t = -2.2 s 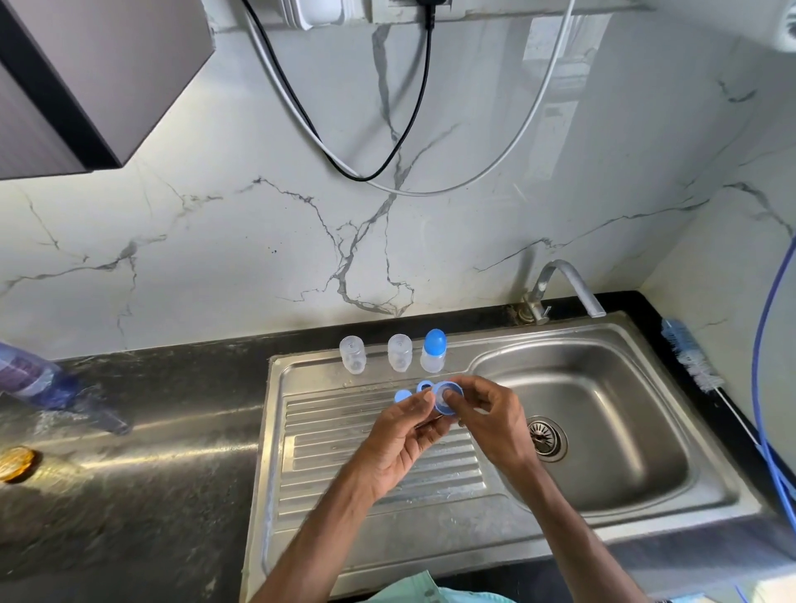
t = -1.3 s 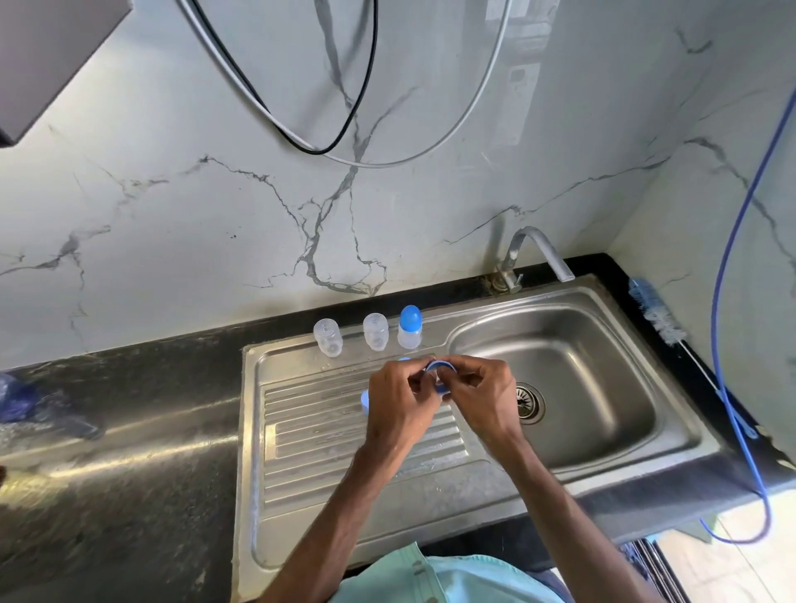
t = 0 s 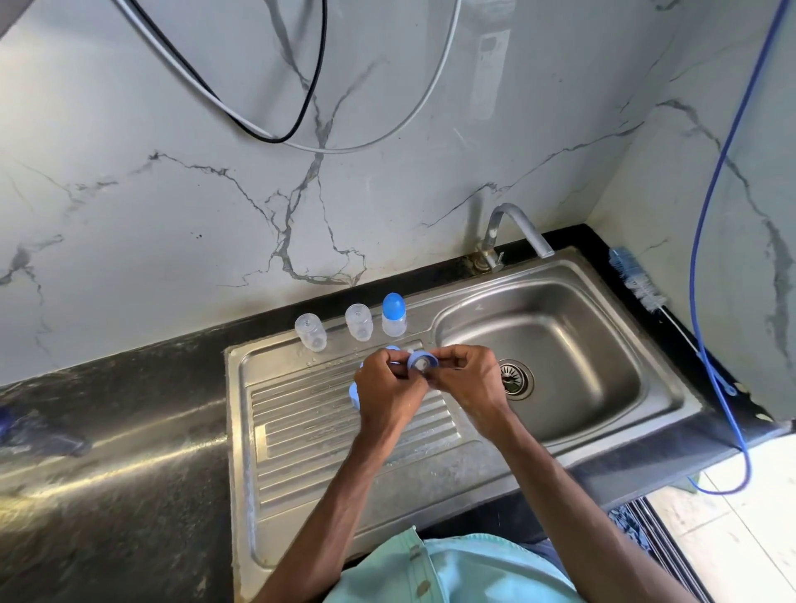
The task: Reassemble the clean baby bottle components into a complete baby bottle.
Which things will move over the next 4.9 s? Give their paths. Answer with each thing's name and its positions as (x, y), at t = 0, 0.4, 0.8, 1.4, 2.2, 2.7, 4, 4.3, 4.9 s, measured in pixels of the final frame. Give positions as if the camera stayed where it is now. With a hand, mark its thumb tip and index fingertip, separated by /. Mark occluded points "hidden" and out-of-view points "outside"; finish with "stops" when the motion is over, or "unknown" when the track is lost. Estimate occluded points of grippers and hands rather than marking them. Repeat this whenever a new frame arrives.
blue collar ring with clear teat: (423, 363) (423, 367) (423, 368) (426, 369) (416, 370) (409, 372) (402, 330) (403, 332) (412, 347)
clear baby bottle: (359, 322) (359, 322) (359, 322) (359, 322) (359, 322) (359, 322) (342, 327) (355, 348) (371, 364)
left hand: (426, 368)/(418, 360) (421, 373)/(420, 368) (416, 375)/(418, 372) (417, 367)/(414, 372) (418, 373)/(413, 369) (408, 373)/(404, 371) (356, 336)/(335, 311) (359, 359)/(352, 342) (394, 385)/(385, 343)
right hand: (418, 372)/(423, 359) (423, 372)/(427, 365) (428, 371)/(429, 365) (428, 361)/(425, 361) (417, 380)/(421, 366) (405, 369)/(407, 366) (412, 331)/(401, 318) (399, 348)/(401, 319) (411, 354)/(408, 334)

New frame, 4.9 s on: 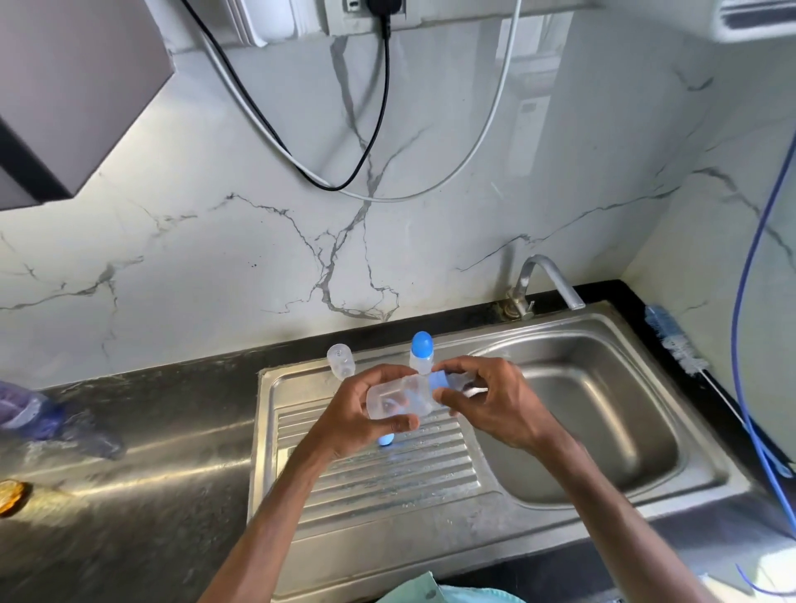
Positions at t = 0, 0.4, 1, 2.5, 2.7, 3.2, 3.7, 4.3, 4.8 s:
blue collar ring with clear teat: (439, 384) (436, 389) (437, 392) (425, 411) (417, 433) (358, 407) (364, 401) (409, 387) (413, 377)
clear baby bottle: (398, 397) (393, 398) (395, 396) (390, 414) (387, 441) (344, 427) (343, 419) (376, 397) (380, 386)
light blue bottle cap: (394, 403) (394, 403) (394, 403) (394, 403) (394, 403) (394, 403) (399, 388) (434, 380) (437, 374)
left hand: (419, 420)/(413, 377) (417, 422)/(409, 375) (413, 418)/(410, 373) (401, 434)/(402, 388) (397, 460)/(396, 412) (363, 438)/(342, 415) (364, 429)/(348, 403) (392, 414)/(388, 370) (402, 403)/(397, 358)
right hand: (437, 390)/(436, 371) (431, 392)/(435, 373) (433, 381)/(440, 400) (416, 407)/(412, 410) (408, 428)/(405, 428) (411, 417)/(401, 391) (413, 397)/(400, 384) (424, 397)/(418, 365) (421, 378)/(419, 360)

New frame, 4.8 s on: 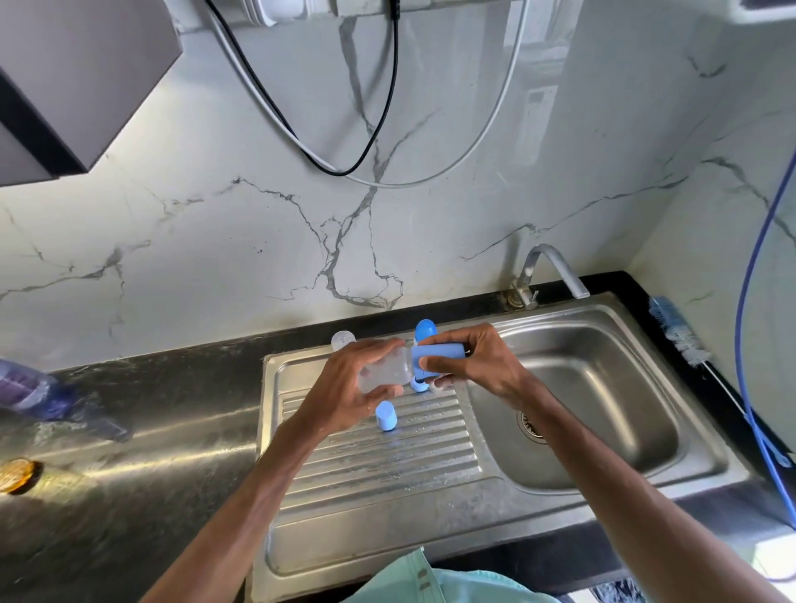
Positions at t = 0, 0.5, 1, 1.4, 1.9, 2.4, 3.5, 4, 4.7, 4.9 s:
blue collar ring with clear teat: (418, 362) (396, 359) (394, 336) (381, 339) stops
clear baby bottle: (384, 370) (377, 379) (389, 359) (382, 353) stops
light blue bottle cap: (442, 358) (414, 346) (401, 321) (382, 327) stops
blue collar ring: (419, 384) (419, 384) (419, 384) (419, 384) (419, 384) (418, 379) (403, 381) (413, 398) (425, 394) (427, 393)
clear silicone teat: (435, 381) (435, 381) (435, 381) (435, 381) (435, 381) (435, 381) (436, 384) (426, 399) stops
left hand: (407, 386)/(401, 343) (396, 394)/(379, 355) (379, 379)/(357, 351) (348, 390)/(347, 382) (357, 393)/(358, 387) (415, 388)/(407, 370) (398, 378)/(404, 376) (404, 397)/(415, 392) (419, 391)/(430, 386) (418, 390)/(432, 388)
right hand: (426, 362)/(423, 345) (415, 356)/(416, 343) (390, 348)/(412, 327) (381, 345)/(393, 326) (382, 350)/(391, 319) (458, 385)/(452, 376) (443, 382)/(432, 381) (430, 401)/(427, 394) (434, 395)/(438, 388) (431, 393)/(437, 388)

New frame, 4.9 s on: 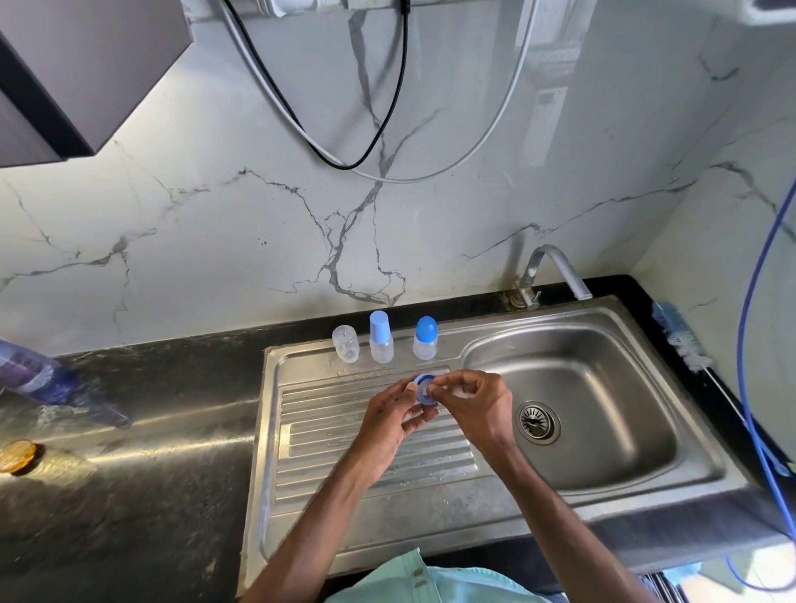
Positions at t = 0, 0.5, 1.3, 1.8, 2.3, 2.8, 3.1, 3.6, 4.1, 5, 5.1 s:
left hand: (417, 385)/(431, 383) (421, 391)/(427, 383) (440, 395)/(434, 391) (435, 400)/(436, 392) (436, 400)/(429, 392) (426, 392)/(427, 389) (428, 384)/(432, 387) (429, 385)/(427, 383) (416, 382)/(420, 385) (418, 364)/(432, 382) (421, 363)/(434, 378)
right hand: (429, 388)/(436, 384) (427, 387)/(439, 377) (437, 397)/(438, 390) (439, 397)/(440, 392) (434, 393)/(432, 389) (434, 388)/(430, 390) (444, 390)/(436, 384) (427, 395)/(428, 386) (429, 394)/(424, 388) (432, 384)/(424, 372) (437, 382)/(427, 367)

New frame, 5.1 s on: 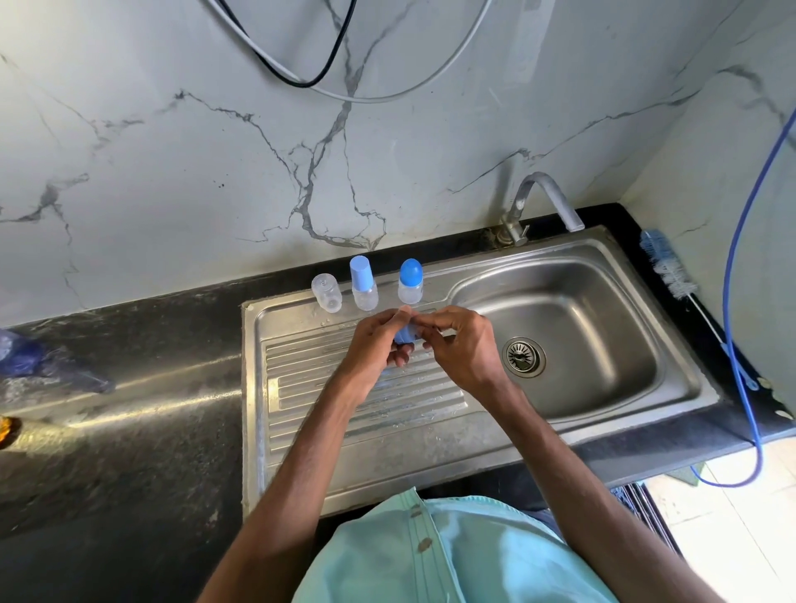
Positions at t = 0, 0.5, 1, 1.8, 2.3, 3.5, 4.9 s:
blue collar ring: (405, 334) (405, 343) (409, 338) (409, 342) (404, 339) (394, 338) (397, 313)
clear silicone teat: (415, 333) (415, 340) (417, 341) (417, 339) (414, 334) (404, 341) (394, 326)
left hand: (407, 309)/(421, 323) (408, 314)/(414, 346) (412, 306)/(413, 345) (410, 316)/(420, 343) (408, 311)/(415, 341) (395, 301)/(388, 353) (393, 318)/(393, 315)
right hand: (425, 328)/(414, 312) (429, 336)/(418, 333) (419, 344)/(419, 330) (426, 338)/(419, 327) (423, 334)/(413, 326) (398, 348)/(399, 317) (408, 319)/(410, 309)

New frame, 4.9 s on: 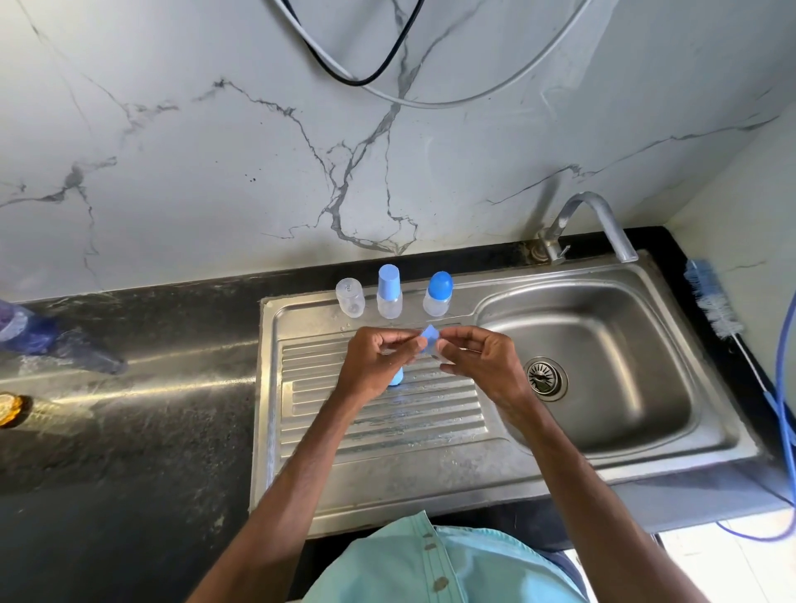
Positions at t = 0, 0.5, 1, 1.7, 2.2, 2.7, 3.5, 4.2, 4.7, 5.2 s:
blue collar ring: (429, 336) (441, 353) (447, 350) (431, 325) (453, 332) (465, 335) (470, 350) (452, 361) (397, 343) (360, 345)
clear silicone teat: (424, 349) (435, 369) (432, 354) (450, 326) (476, 334) (487, 335) (490, 353) (441, 342) (413, 335) (373, 333)
clear baby bottle: (351, 297) (351, 297) (351, 297) (346, 316) (404, 334) (419, 334) (425, 344) (412, 353) (376, 357) (341, 362)
left hand: (424, 341)/(424, 336) (407, 395)/(377, 357) (382, 368)/(356, 345) (353, 312)/(334, 298) (394, 330)/(391, 318) (417, 342)/(408, 312) (420, 350)/(416, 320) (407, 361)/(406, 328) (398, 377)/(388, 342) (361, 376)/(348, 345)
right hand: (441, 344)/(443, 331) (439, 356)/(443, 363) (443, 353)/(445, 344) (432, 326)/(429, 309) (451, 347)/(450, 315) (466, 331)/(463, 321) (476, 319)/(455, 335) (449, 348)/(437, 359) (395, 355)/(403, 336) (392, 378)/(396, 356)

